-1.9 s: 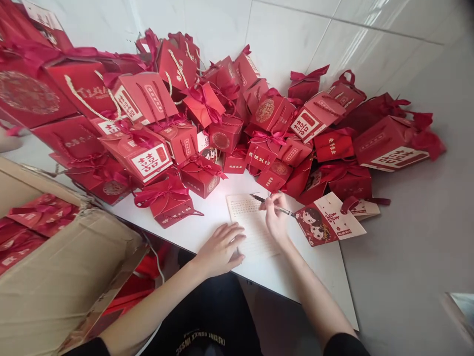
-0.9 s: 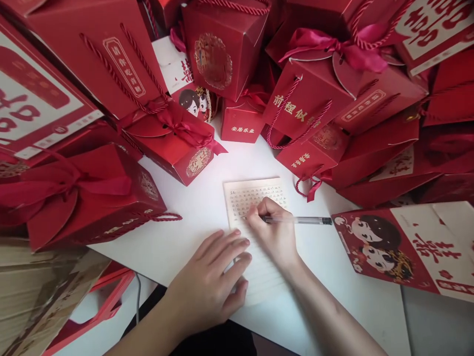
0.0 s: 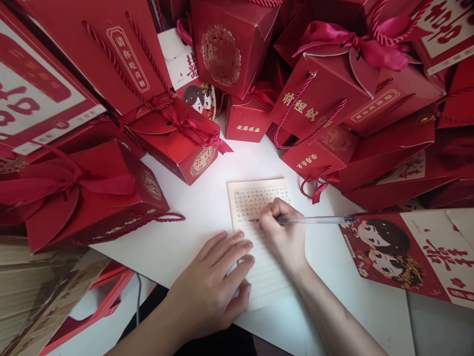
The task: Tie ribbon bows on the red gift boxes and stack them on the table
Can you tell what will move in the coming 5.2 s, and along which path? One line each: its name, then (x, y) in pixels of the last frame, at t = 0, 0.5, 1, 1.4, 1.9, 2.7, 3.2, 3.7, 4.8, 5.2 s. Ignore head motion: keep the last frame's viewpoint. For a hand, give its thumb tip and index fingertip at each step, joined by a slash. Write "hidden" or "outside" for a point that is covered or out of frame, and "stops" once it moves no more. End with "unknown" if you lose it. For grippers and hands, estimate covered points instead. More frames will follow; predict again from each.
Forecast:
black and clear pen: (304, 220) (339, 269) (315, 270) hidden hidden hidden hidden hidden hidden hidden
small red gift box with cord handles: (89, 198) (89, 198) (89, 198) (90, 217) (133, 250) (133, 250) (133, 253) (136, 276) (193, 252) (202, 237)
red satin ribbon: (74, 176) (74, 176) (74, 176) (56, 196) (86, 252) (86, 252) (94, 254) (105, 281) (180, 252) (194, 232)
left hand: (245, 280)/(256, 263) (242, 287)/(252, 273) (114, 352)/(133, 348) outside outside/(46, 233) outside (96, 209)/(99, 215) (75, 256)/(102, 256) (101, 271)/(114, 264) (70, 259)/(79, 264)
right hand: (263, 208)/(274, 225) (268, 200)/(272, 202) (306, 207)/(290, 191) (288, 223)/(279, 210) (242, 271)/(231, 262) (192, 300)/(189, 286) (144, 310)/(136, 307) (194, 296)/(188, 292) (258, 240)/(263, 239) (286, 218)/(288, 221)

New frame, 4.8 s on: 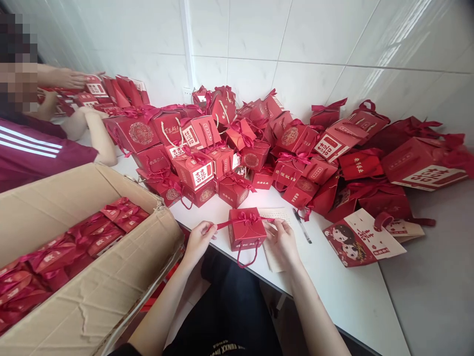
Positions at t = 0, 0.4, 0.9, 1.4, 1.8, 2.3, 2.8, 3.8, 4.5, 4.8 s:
small red gift box with cord handles: (246, 228) (247, 228) (245, 228) (250, 233) (251, 239) (253, 238) (252, 237) (249, 234) stops
red satin ribbon: (245, 220) (247, 219) (244, 220) (249, 224) (254, 228) (256, 231) (256, 227) (242, 221) (246, 220) (248, 220)
left hand: (219, 225)/(216, 230) (201, 226)/(198, 233) (191, 234)/(185, 244) (199, 207)/(204, 211) (249, 226)/(249, 228) (247, 227)/(249, 229) (250, 225)/(250, 225) (215, 208)/(221, 212) (211, 215)/(212, 226) (207, 215)/(206, 223)
right hand: (273, 217)/(276, 223) (288, 220)/(288, 220) (310, 219)/(309, 224) (324, 248)/(310, 249) (257, 221)/(255, 225) (262, 227)/(260, 228) (261, 222)/(262, 226) (261, 220)/(267, 230) (306, 207)/(307, 213) (327, 196)/(322, 200)

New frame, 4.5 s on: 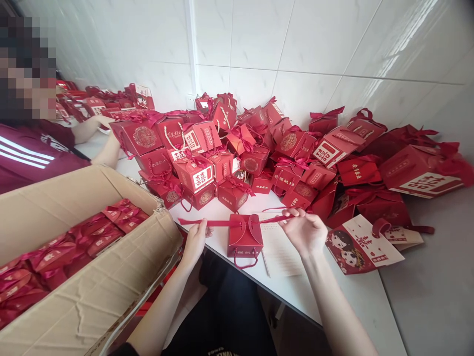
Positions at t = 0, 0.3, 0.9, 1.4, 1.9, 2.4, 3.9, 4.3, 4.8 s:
red satin ribbon: (244, 223) (245, 223) (248, 221) (261, 201) (260, 199) (262, 185) (255, 194) (261, 192) (264, 198)
left hand: (209, 217)/(210, 229) (206, 218)/(204, 226) (222, 189)/(221, 193) (261, 182)/(254, 184) (247, 180)/(247, 179) (258, 187)/(262, 183) (258, 181)/(251, 191) (258, 192)/(258, 196) (257, 214)/(265, 219)
right hand: (303, 212)/(303, 218) (323, 201)/(319, 205) (292, 184)/(285, 190) (282, 184)/(277, 187) (270, 184)/(271, 187) (263, 193)/(265, 196) (257, 202)/(264, 194) (259, 202)/(250, 195) (262, 191)/(266, 173)

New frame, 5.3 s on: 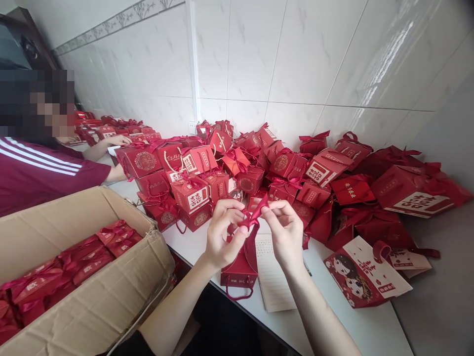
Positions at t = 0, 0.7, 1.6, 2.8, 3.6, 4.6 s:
red satin ribbon: (252, 218) (249, 221) (244, 251) (243, 254) (243, 255) (237, 248)
left hand: (243, 225)/(245, 226) (222, 214)/(224, 218) (190, 241)/(187, 245) (226, 250)/(217, 257) (225, 253)/(214, 260) (225, 260)/(232, 261)
right hand: (263, 208)/(266, 211) (287, 216)/(290, 222) (320, 260)/(327, 266) (261, 255)/(266, 261) (262, 257)/(266, 264) (243, 246)/(235, 244)

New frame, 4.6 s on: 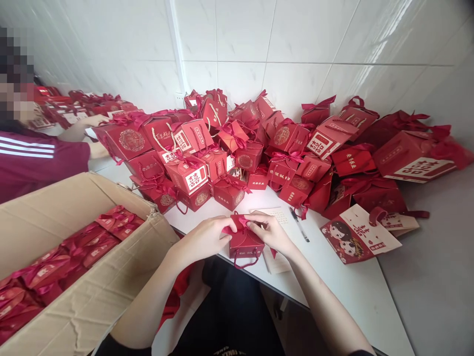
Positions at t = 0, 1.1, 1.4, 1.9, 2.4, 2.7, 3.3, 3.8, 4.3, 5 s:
left hand: (230, 236)/(237, 236) (239, 218)/(241, 220) (241, 225)/(241, 225) (242, 217)/(243, 221) (242, 223)/(240, 228) (252, 215)/(251, 218) (241, 226)/(244, 228) (246, 224)/(250, 228) (241, 217)/(245, 231) (235, 222)/(240, 234)
right hand: (247, 222)/(238, 220) (248, 223)/(252, 222) (248, 224)/(251, 225) (247, 224)/(250, 226) (246, 225)/(248, 226) (246, 226)/(250, 225) (250, 222)/(254, 223) (249, 222)/(252, 224) (251, 230)/(250, 230) (261, 229)/(258, 234)

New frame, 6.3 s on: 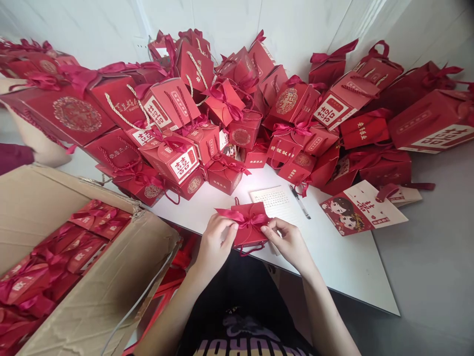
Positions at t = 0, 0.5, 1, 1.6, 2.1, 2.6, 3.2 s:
left hand: (234, 225)/(239, 226) (232, 224)/(234, 230) (234, 227)/(236, 228) (233, 226)/(236, 219) (235, 230)/(252, 224) (238, 229)/(257, 225) (242, 230)/(258, 225)
right hand: (262, 225)/(269, 238) (277, 209)/(277, 217) (241, 218)/(240, 223) (239, 218)/(239, 222) (271, 205)/(271, 216) (269, 212)/(273, 215) (242, 196)/(243, 200)

